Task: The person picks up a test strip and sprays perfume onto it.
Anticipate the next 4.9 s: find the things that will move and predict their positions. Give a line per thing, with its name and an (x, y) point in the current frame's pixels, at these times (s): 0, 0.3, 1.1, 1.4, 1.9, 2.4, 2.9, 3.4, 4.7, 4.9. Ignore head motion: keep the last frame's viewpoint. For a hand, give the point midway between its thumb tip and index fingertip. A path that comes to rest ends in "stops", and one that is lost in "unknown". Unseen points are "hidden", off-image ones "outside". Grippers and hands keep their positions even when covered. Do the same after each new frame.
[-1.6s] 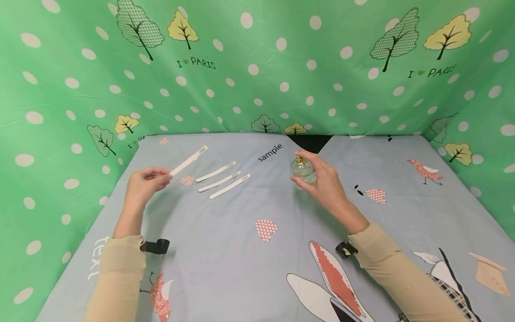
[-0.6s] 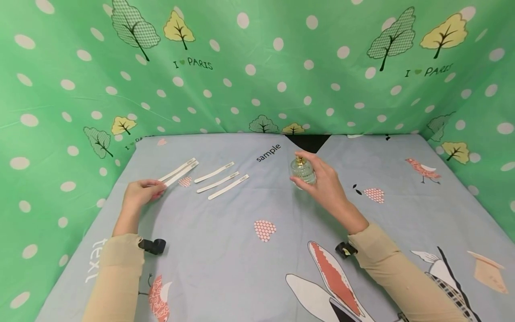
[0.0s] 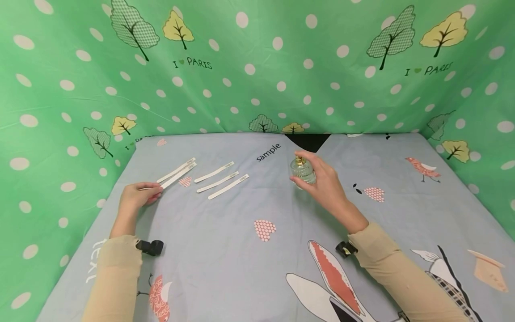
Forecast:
left hand: (157, 190) (156, 190) (153, 185) (159, 182) (166, 179) (174, 178) (181, 177) (187, 178) (193, 178) (194, 176)

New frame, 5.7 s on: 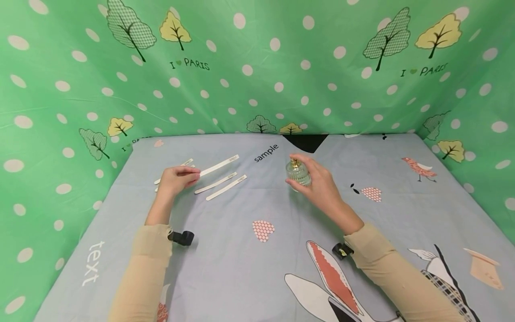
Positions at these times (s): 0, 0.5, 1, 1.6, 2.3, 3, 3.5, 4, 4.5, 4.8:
round glass perfume bottle: (299, 171) (299, 171) (298, 172) (297, 172) (295, 173) (293, 173) stops
white paper test strip: (219, 165) (223, 164) (229, 165) (232, 165) (239, 166) (248, 166) (252, 167) (255, 168) stops
left hand: (194, 174) (197, 173) (202, 173) (205, 173) (211, 173) (220, 173) (224, 174) (227, 175) stops
right hand: (287, 168) (287, 168) (287, 169) (286, 169) (284, 170) (282, 170) stops

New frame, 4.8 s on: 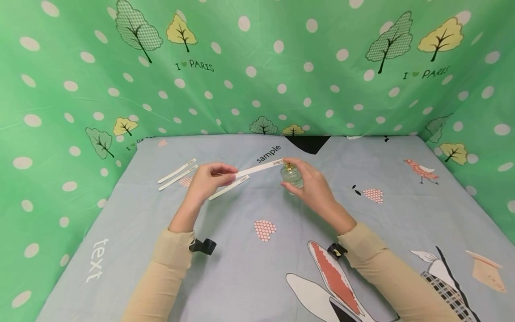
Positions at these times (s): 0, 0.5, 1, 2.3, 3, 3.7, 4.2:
white paper test strip: (260, 168) (256, 167) (251, 167) (226, 172) (207, 173) (194, 174) (190, 177)
left hand: (232, 175) (228, 174) (222, 175) (200, 180) (181, 184) (169, 185) (167, 189)

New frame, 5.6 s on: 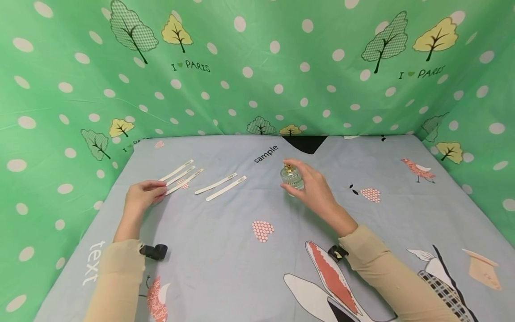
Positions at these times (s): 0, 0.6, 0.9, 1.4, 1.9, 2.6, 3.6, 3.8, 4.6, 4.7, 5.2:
white paper test strip: (216, 184) (216, 184) (216, 184) (216, 184) (216, 184) (219, 182) (231, 171) (237, 170) (252, 172) (254, 172) (259, 173)
left hand: (161, 188) (170, 187) (175, 187) (185, 187) (192, 188) (197, 188) (212, 183) (217, 183) (231, 184) (233, 184) (238, 185)

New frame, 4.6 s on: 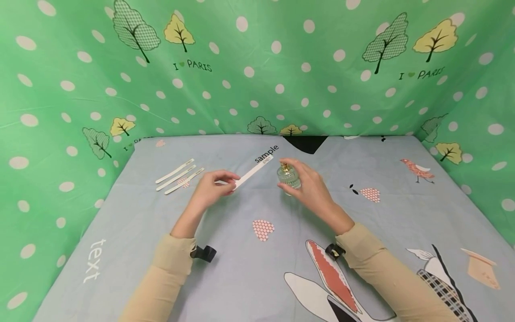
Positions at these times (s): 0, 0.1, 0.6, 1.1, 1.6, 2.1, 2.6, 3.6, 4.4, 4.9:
white paper test strip: (253, 171) (255, 171) (260, 172) (261, 174) (263, 174) (262, 172) (256, 169) (245, 169) (226, 172) (215, 175)
left hand: (232, 183) (234, 183) (239, 184) (241, 185) (242, 185) (240, 184) (233, 182) (223, 182) (205, 184) (194, 187)

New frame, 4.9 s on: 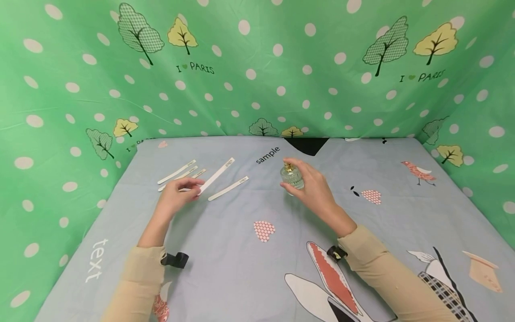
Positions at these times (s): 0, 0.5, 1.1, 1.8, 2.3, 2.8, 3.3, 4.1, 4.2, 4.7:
white paper test strip: (216, 175) (206, 174) (200, 176) (197, 183) (200, 179) stops
left hand: (196, 188) (186, 188) (180, 190) (177, 196) (170, 195) (174, 189) (185, 187) (199, 191) (200, 192) (205, 195)

